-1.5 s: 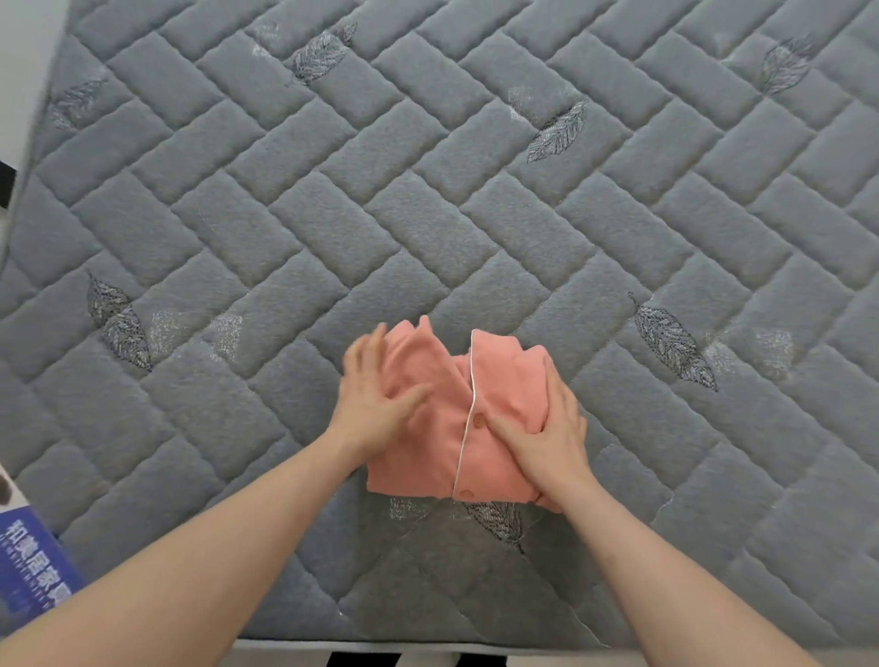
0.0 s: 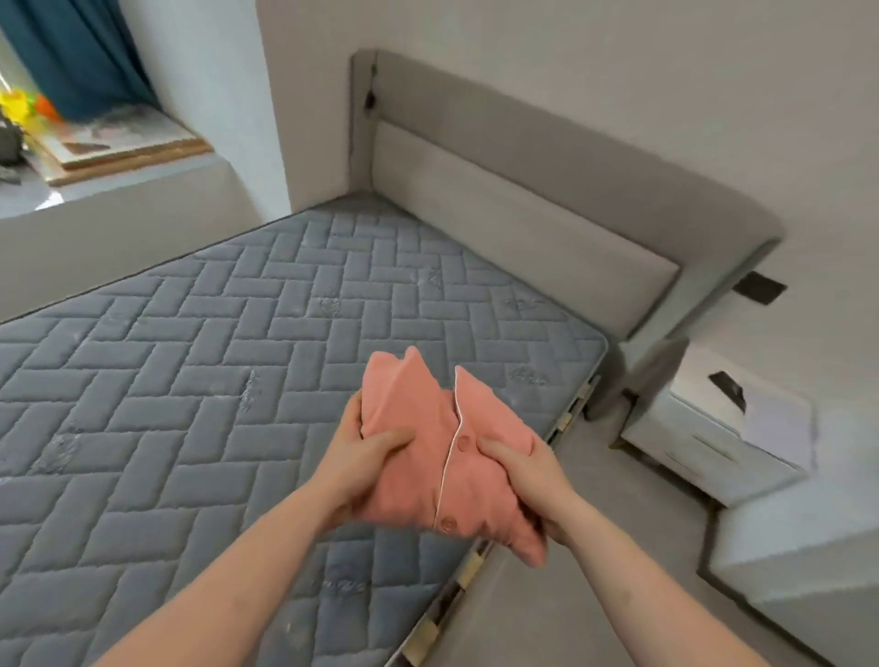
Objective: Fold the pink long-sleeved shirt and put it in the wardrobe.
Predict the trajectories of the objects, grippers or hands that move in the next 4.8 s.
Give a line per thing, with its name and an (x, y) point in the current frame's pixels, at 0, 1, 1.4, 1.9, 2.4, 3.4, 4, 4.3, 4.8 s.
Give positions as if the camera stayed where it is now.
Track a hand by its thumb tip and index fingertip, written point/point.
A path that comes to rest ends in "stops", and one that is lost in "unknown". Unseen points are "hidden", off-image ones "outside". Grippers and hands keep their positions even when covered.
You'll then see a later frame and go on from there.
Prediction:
pink long-sleeved shirt: (446, 451) outside outside outside hidden hidden hidden hidden hidden
left hand: (414, 430)/(390, 392) outside outside unknown
right hand: (476, 442)/(486, 428) outside outside unknown

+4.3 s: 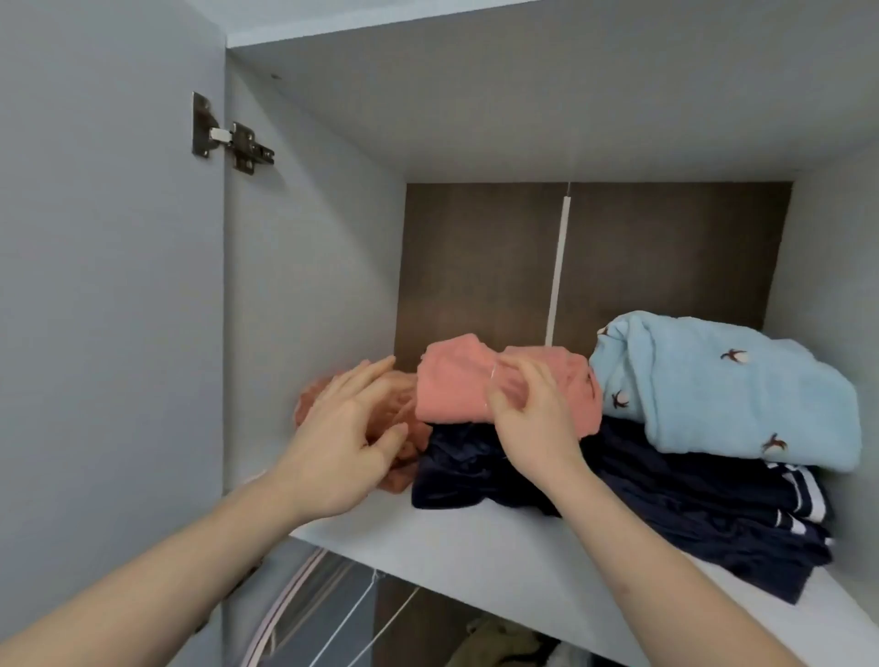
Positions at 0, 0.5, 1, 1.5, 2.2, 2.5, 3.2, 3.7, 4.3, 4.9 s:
white wardrobe door: (110, 385) (110, 385) (110, 385) outside outside (270, 658) (327, 626) outside stops
left hand: (401, 425)/(418, 379) outside outside outside outside outside outside/(464, 555) outside unknown
right hand: (492, 389)/(493, 360) (269, 633)/(262, 578) outside unknown

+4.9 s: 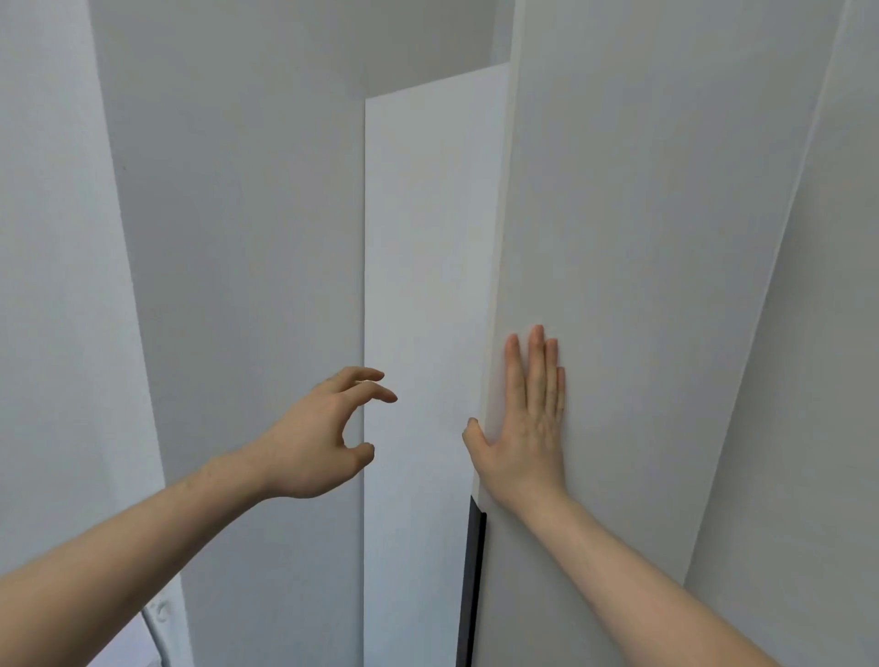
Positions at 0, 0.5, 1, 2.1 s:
white wardrobe door with black handle: (625, 392) (612, 360) (624, 351) (624, 338)
left hand: (368, 443)/(395, 398) (356, 401)/(377, 365) (359, 380)/(380, 346) (356, 391)/(373, 358)
right hand: (480, 420)/(522, 334) (461, 373)/(487, 313) (470, 365)/(494, 310) (476, 361)/(509, 310)

